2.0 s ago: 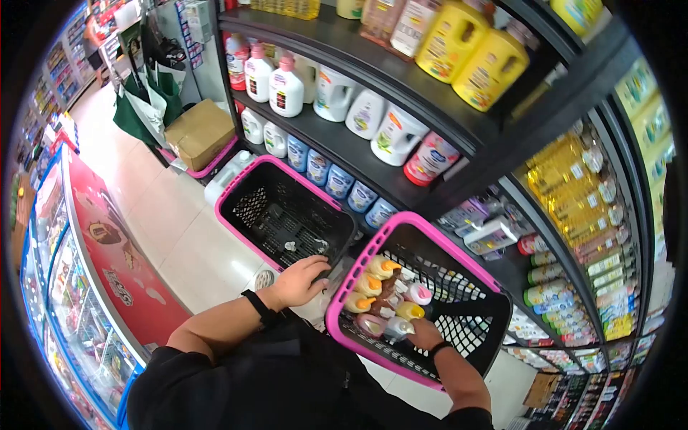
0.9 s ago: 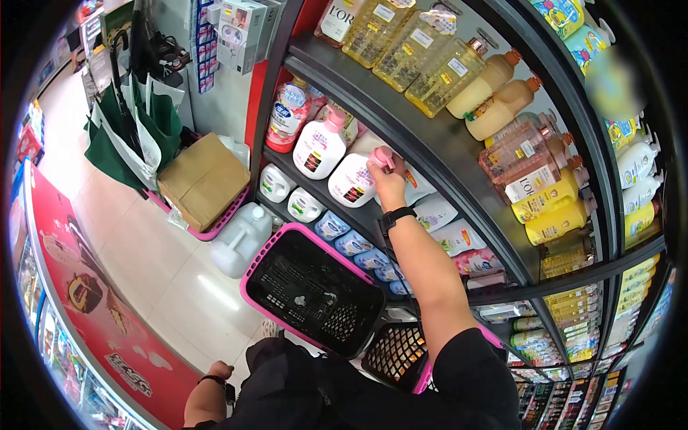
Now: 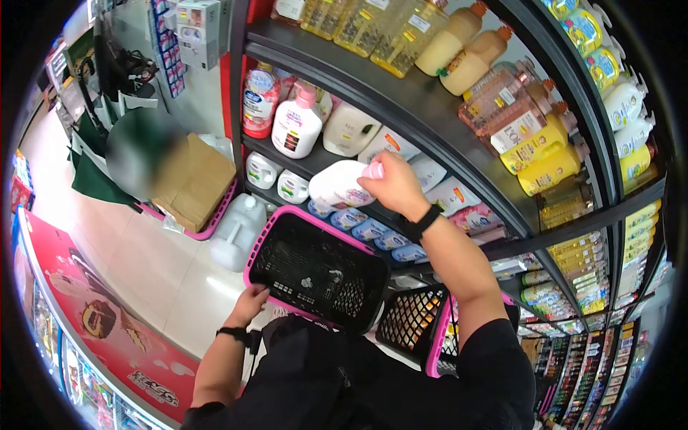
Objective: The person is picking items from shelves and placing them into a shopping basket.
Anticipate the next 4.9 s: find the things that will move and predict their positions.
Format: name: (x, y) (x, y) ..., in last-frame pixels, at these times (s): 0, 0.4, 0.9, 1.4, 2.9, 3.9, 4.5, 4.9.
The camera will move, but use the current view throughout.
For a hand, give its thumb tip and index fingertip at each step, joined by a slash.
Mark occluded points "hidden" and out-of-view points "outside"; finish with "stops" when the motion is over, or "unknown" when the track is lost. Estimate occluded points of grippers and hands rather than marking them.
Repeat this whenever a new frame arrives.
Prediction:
white bottle with pink pump: (342, 184) (425, 289) (525, 359) (481, 362) (443, 351) hidden hidden hidden
white bottle with pink pump: (297, 126) (297, 126) (297, 126) (297, 126) (297, 126) (295, 126) (287, 141) (339, 269)
left hand: (269, 291)/(268, 289) (376, 304)/(377, 274) (455, 355)/(466, 337) (455, 357)/(461, 349) (457, 360)/(461, 353) (269, 304)/(267, 298) (256, 288)/(257, 285) (302, 255)/(326, 263)
right hand: (362, 181)/(376, 168) (445, 295)/(455, 275) (519, 359)/(529, 348) (481, 366)/(486, 357) (447, 359)/(450, 350) (302, 111)/(316, 91) (294, 134)/(307, 119) (378, 274)/(388, 249)

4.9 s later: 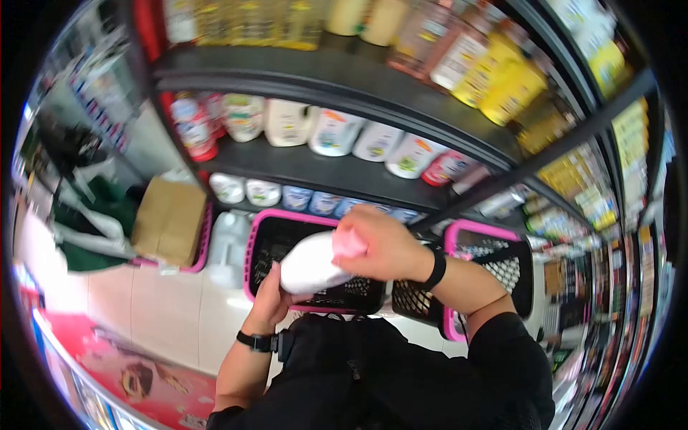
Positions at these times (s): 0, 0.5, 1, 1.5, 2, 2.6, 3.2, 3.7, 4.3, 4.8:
white bottle with pink pump: (316, 262) (485, 286) (514, 274) (477, 267) stops
pink floral bottle with gold pump: (193, 128) (193, 128) (193, 128) (193, 128) (193, 128) (193, 128) (193, 128) (193, 128) (198, 140) (322, 287)
left hand: (274, 261)/(302, 260) (442, 286)/(439, 278) (455, 300)/(449, 283) (452, 300)/(442, 284) (454, 300)/(443, 283) (401, 306)/(398, 299) (218, 298)/(221, 296) (215, 314)/(219, 312) (212, 297)/(216, 294) (291, 315)/(302, 286)
right hand: (340, 262)/(343, 233) (526, 298)/(535, 281) (519, 273)/(524, 266) (484, 268)/(487, 260) (476, 270)/(478, 262) (494, 251)/(494, 245) (230, 157)/(233, 126) (180, 121)/(194, 89) (189, 142)/(197, 113) (340, 289)/(350, 243)

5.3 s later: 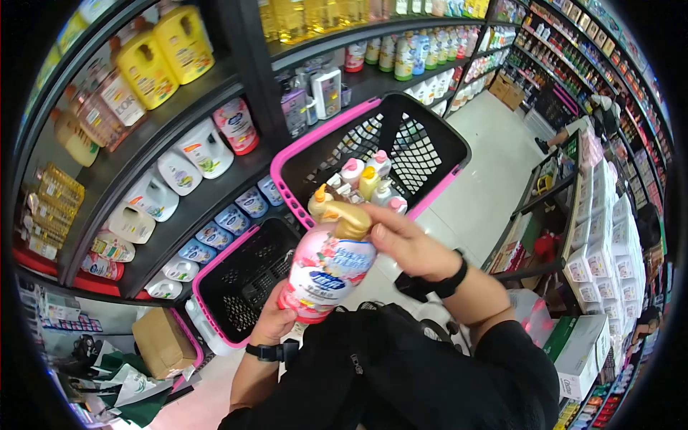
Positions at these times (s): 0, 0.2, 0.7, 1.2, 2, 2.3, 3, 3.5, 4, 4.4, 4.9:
pink floral bottle with gold pump: (326, 269) (384, 249) (390, 197) (399, 156) (399, 169) (393, 174) stops
black and pink shopping basket with bottles: (371, 167) (371, 167) (371, 167) (371, 167) (371, 167) (371, 167) (371, 167) (380, 163) (385, 168) stops
left hand: (295, 313)/(303, 276) (348, 293)/(347, 257) (366, 239)/(351, 207) (349, 240)/(346, 216) (354, 232)/(340, 215) (362, 227)/(348, 221) (359, 228)/(350, 223) (362, 229)/(353, 226) stops
right hand: (371, 228)/(342, 214) (447, 192)/(425, 193) (437, 145)/(447, 151) (405, 134)/(413, 126) (401, 155)/(400, 147) (394, 163)/(392, 159) (400, 174)/(396, 165) (441, 125)/(440, 104) (450, 163)/(449, 147) (453, 163)/(452, 150) (450, 165)/(450, 162)

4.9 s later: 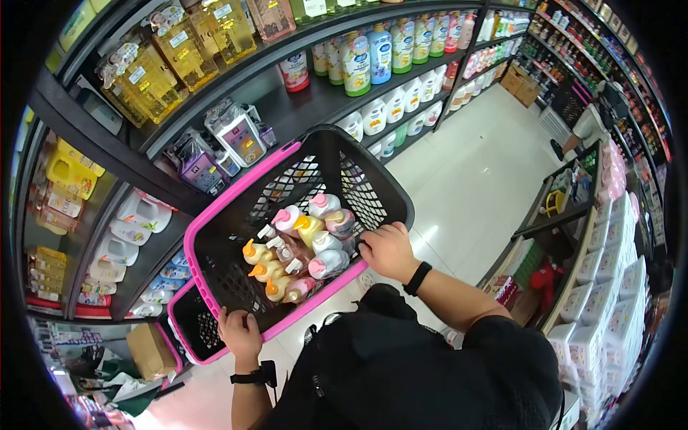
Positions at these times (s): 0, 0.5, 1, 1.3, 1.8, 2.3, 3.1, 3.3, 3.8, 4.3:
pink floral bottle with gold pump: (340, 224) (336, 221) (332, 219) (299, 212) (228, 354) (195, 424) (101, 333) (93, 319) (91, 314) (97, 310)
black and pink shopping basket with bottles: (299, 231) (296, 228) (283, 240) stops
left hand: (250, 317)/(245, 315) (244, 317)/(239, 313) (250, 314)/(238, 309) (286, 274)/(260, 257) (286, 358)/(243, 328) outside/(204, 419) (151, 384)/(148, 379) (146, 379)/(146, 375) (124, 356)/(124, 352) (102, 320)/(100, 311)
right hand: (366, 247)/(369, 240) (331, 223)/(325, 217) (329, 214)/(331, 209) (301, 198)/(302, 181) (214, 401)/(188, 345) outside/(172, 404) (111, 341)/(102, 322) (103, 327)/(94, 308) (100, 321)/(93, 306) (106, 318)/(102, 302)

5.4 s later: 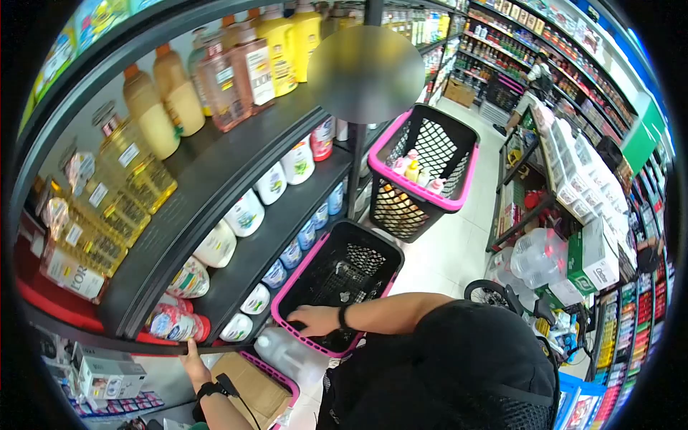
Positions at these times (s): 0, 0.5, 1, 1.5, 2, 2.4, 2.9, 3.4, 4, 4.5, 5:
pink floral bottle with gold pump: hidden (432, 203) (432, 203) (431, 200) (430, 198) (434, 180) (443, 137) (373, 173) (334, 151) (327, 157) (328, 152)
left hand: (191, 340)/(184, 333) (276, 347)/(261, 356) (362, 360)/(365, 365) (387, 333)/(388, 336) (388, 333)/(389, 339) (375, 331)/(374, 340) (382, 215)/(364, 207) (385, 205)/(363, 182) (346, 170)/(325, 158) (345, 162)/(327, 153) (348, 160)/(332, 151)
right hand: (302, 335)/(289, 320) (389, 274)/(376, 264) (424, 162)/(420, 156) (439, 206)/(434, 206) (431, 206)/(430, 207) (442, 189)/(437, 187) (463, 110)/(467, 101) (382, 146)/(381, 134) (344, 122)/(339, 116) (370, 129)/(362, 109) (434, 176)/(426, 166)

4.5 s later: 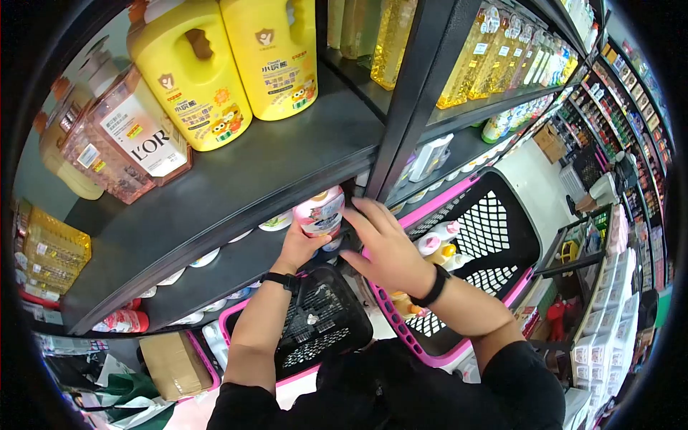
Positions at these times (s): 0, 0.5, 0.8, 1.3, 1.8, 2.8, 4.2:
pink floral bottle with gold pump: (319, 211) (328, 200) (323, 198) (310, 198) (321, 190) (310, 191) (310, 191)
left hand: (330, 238)/(316, 210) (341, 232)/(327, 207) (341, 231)/(329, 208) (337, 233)/(329, 221) (337, 234)/(322, 211) (337, 400)/(332, 396) (348, 404)/(340, 402)
right hand: (350, 251)/(351, 212) (427, 329)/(429, 307) (392, 311)/(391, 286) (406, 342)/(403, 322) (448, 349)/(450, 331) (422, 323)/(416, 313) (422, 316)/(428, 312)

